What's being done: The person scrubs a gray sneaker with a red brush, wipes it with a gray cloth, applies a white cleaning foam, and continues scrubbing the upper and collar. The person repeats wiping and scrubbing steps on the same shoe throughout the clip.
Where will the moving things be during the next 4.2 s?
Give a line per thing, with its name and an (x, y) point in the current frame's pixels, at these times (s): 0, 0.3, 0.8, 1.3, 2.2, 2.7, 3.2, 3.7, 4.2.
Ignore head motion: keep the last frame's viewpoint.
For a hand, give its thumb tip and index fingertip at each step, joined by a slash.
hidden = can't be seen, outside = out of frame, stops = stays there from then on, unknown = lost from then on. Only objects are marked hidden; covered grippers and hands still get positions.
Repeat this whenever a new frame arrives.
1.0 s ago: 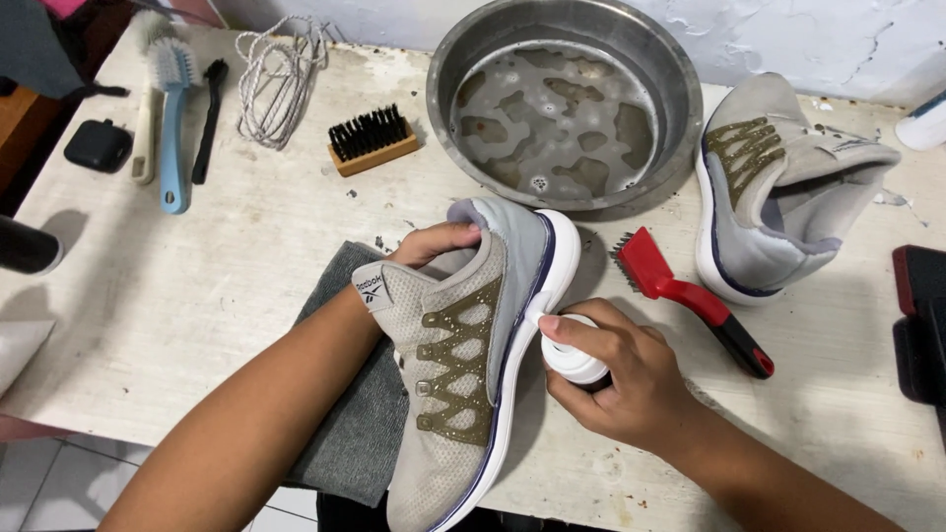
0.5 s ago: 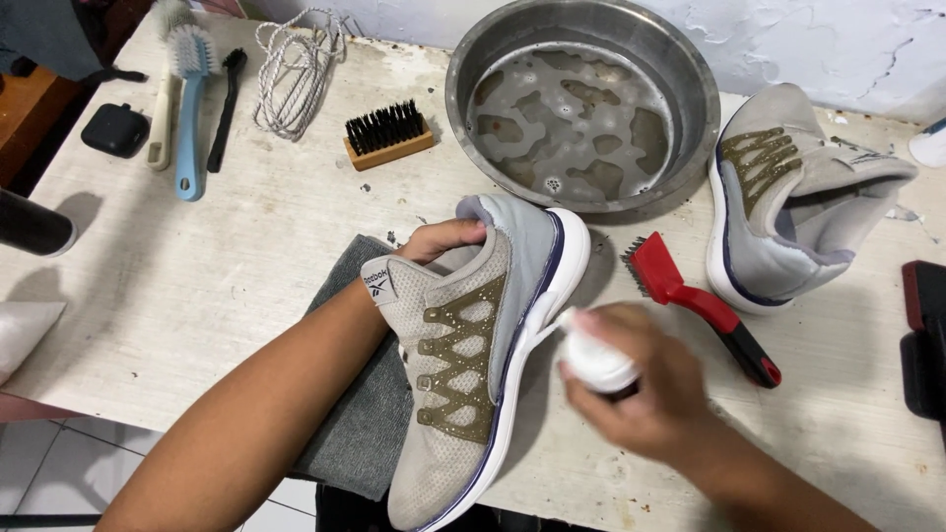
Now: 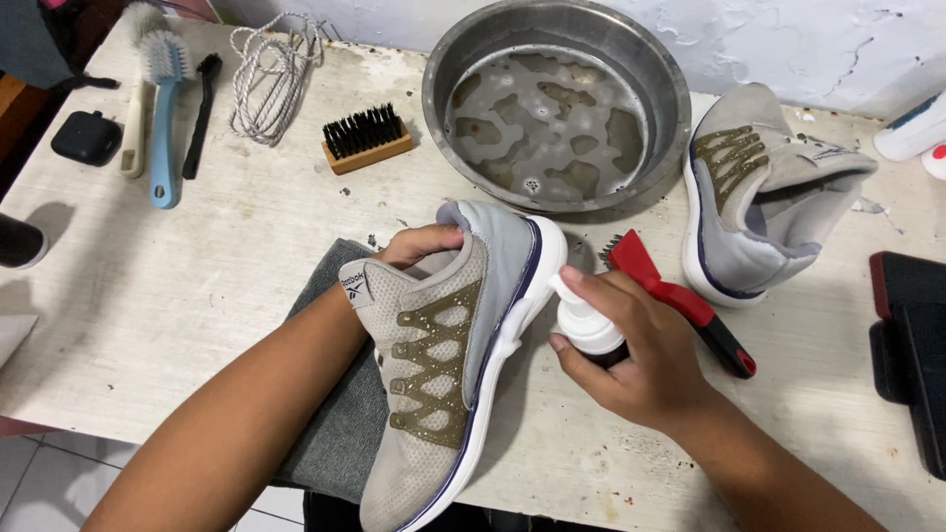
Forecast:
gray Reebok sneaker: (443, 355) (418, 341) (376, 328) (389, 314) (424, 313) (418, 306) (416, 307) (406, 313) (421, 318)
black foam bottle with white pump: (593, 327) outside (878, 208) (878, 208) (878, 208) (878, 208) (878, 208) (878, 208) hidden
red brush with black grip: (680, 300) (680, 300) (680, 300) (665, 289) (695, 32) (664, 103) outside (559, 328) (569, 322)
left hand: (461, 241)/(481, 250) (423, 265)/(438, 237) (394, 244)/(403, 227) (399, 219)/(401, 210) (427, 219)/(431, 199) (428, 196)/(437, 197) (431, 217)/(439, 200) (422, 230)/(416, 231) (431, 224)/(443, 222)
right hand: (554, 334)/(573, 275) outside (867, 206)/outside (663, 311)/(683, 302) (698, 45)/(698, 9) (645, 111)/(656, 94) outside/(757, 5) (567, 342)/(562, 338) (581, 344)/(588, 322)

